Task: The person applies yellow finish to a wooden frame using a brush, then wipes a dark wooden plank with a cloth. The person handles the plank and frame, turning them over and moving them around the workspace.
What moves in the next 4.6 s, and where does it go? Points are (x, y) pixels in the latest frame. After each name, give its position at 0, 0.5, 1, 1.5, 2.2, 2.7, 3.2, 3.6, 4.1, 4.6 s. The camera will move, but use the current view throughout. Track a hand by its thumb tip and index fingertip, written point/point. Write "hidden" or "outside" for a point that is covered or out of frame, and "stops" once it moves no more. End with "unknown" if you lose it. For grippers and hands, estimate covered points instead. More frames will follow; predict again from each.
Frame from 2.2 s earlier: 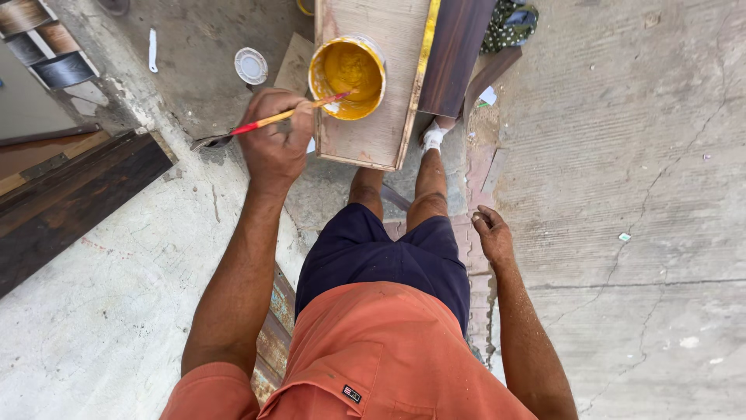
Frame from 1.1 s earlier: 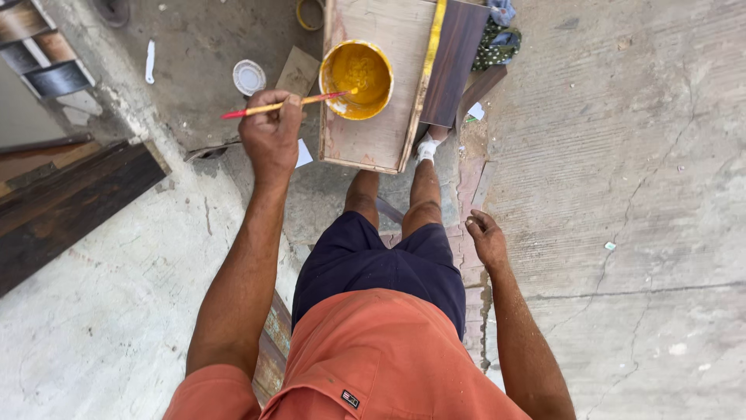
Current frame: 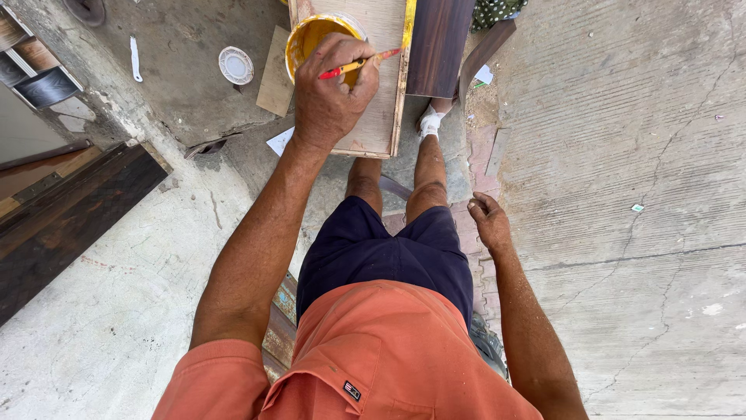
red and yellow paintbrush: (360, 63) (356, 46) (342, 30) (328, 20) (342, 44) (336, 63) (325, 56) (336, 5) (330, 43) (337, 18)
left hand: (372, 59)/(368, 49) (368, 41)/(361, 30) (357, 24)/(350, 18) (344, 18)/(333, 14) (358, 37)/(348, 26) (354, 52)/(341, 38) (342, 52)/(327, 40) (351, 0)/outside (348, 32)/(337, 18) (356, 8)/outside

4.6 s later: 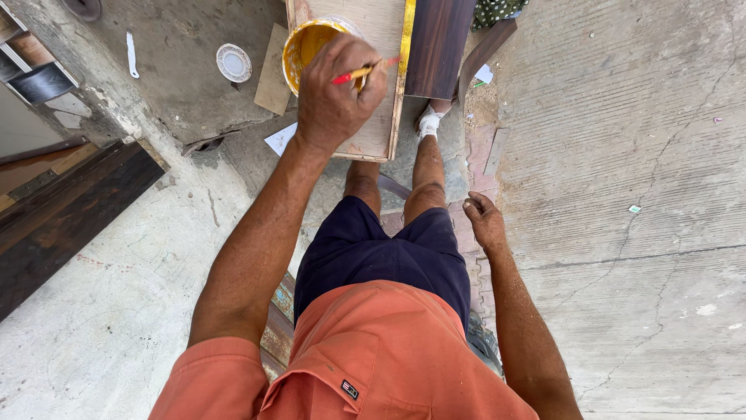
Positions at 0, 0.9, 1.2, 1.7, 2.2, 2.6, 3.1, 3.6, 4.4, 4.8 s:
red and yellow paintbrush: (366, 71) (361, 2) (342, 46) (355, 88) (361, 101) (294, 102) (330, 186) (340, 142) (314, 114) (314, 114)
left hand: (381, 63)/(373, 56) (381, 4)/outside (359, 37)/(351, 40) (370, 85)/(360, 79) (371, 102)/(362, 94) (306, 103)/(305, 96) (319, 223)/(330, 213) (319, 196)/(339, 171) (362, 244)/(384, 228) (407, 249)/(417, 228)
right hand: (462, 201)/(468, 190) (462, 202)/(467, 191) (460, 203)/(465, 191) (458, 202)/(464, 191) (457, 202)/(463, 190) (455, 184)/(462, 171) (444, 242)/(451, 230) (429, 262)/(437, 250) (418, 308)/(423, 301) (474, 310)/(478, 301)

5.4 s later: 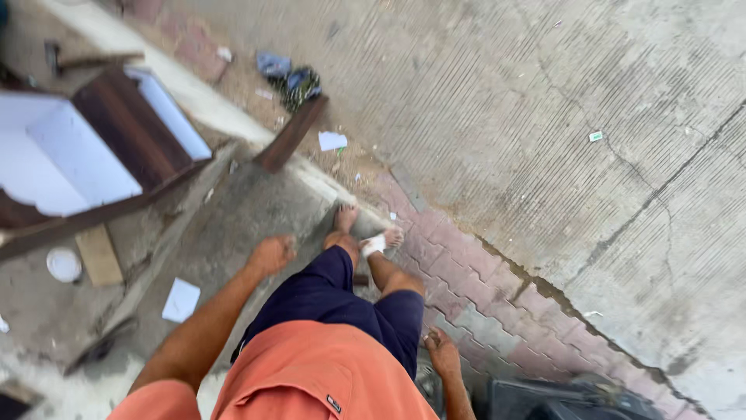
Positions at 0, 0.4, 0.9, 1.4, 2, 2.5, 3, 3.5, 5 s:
left hand: (301, 247)/(298, 233) (320, 196)/(321, 183) (295, 14)/(298, 12) (227, 31)/(227, 37) outside outside outside outside outside
right hand: (420, 329)/(427, 316) (492, 242)/(501, 230) (438, 33)/(452, 18) outside outside outside outside outside outside

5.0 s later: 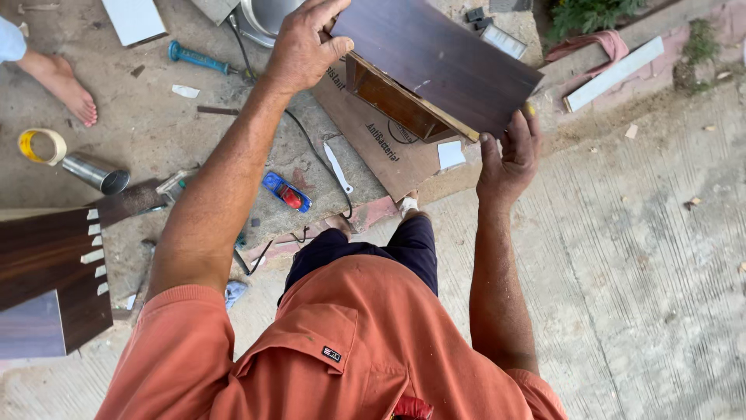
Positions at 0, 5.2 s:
dark wood-grain laminate sheet: (437, 61) outside
left hand: (357, 42)/outside (372, 4)/outside
right hand: (486, 135)/(517, 111) (589, 31)/outside

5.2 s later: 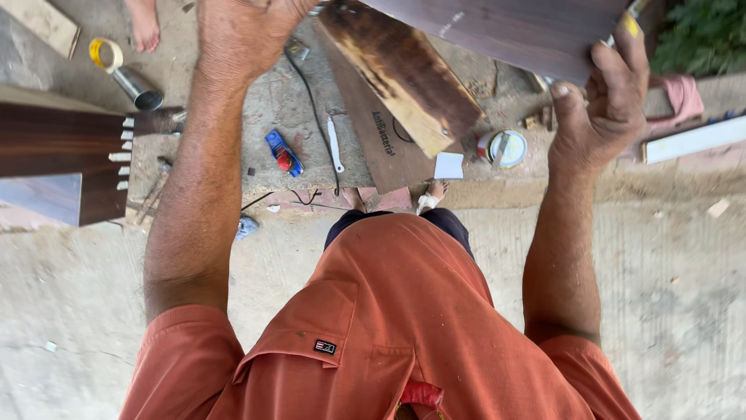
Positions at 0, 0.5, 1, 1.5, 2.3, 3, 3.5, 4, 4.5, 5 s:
dark wood-grain laminate sheet: (501, 26) (396, 3) (273, 50) (314, 171) (363, 181) (344, 195) (341, 189) (345, 194) (322, 187) (379, 75)
right hand: (555, 86)/(596, 50) (462, 66)/(494, 18) (385, 32)/(387, 8) (383, 159)/(391, 152) (434, 180)/(431, 190) (414, 170)/(414, 180) (411, 163)/(411, 168) (411, 177)/(412, 176) (396, 201)/(399, 195) (481, 201)/(499, 166)

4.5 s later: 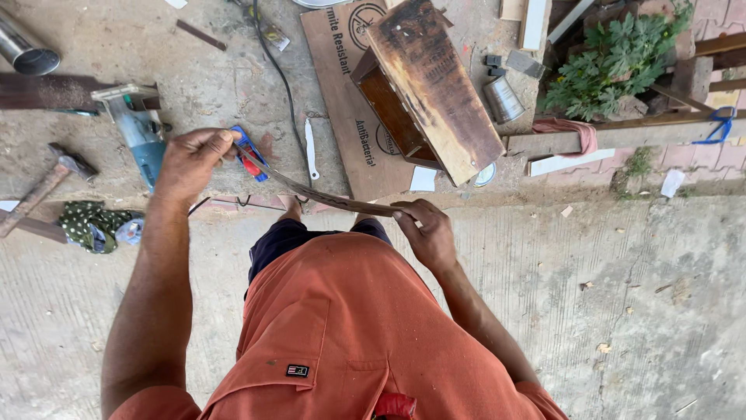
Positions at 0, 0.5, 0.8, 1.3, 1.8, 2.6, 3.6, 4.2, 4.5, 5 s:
dark wood-grain laminate sheet: (317, 196) (435, 103) (460, 82) (441, 80) (437, 84) (436, 83) (426, 86) (444, 82) (436, 80) (434, 81)
left hand: (229, 135)/(236, 136) (330, 48)/(332, 23) (381, 19)/outside (379, 29)/outside (378, 36)/(378, 1) (376, 36)/(375, 4) (363, 25)/(358, 5) outside (381, 9)/outside (373, 14)/outside
right hand: (396, 213)/(395, 207) (504, 221)/(523, 193) (495, 196)/(521, 169) (458, 186)/(493, 163) (449, 187)/(482, 166) (447, 187)/(480, 167) (431, 189)/(467, 170) (447, 184)/(474, 170) (444, 183)/(469, 172) (440, 184)/(464, 174)

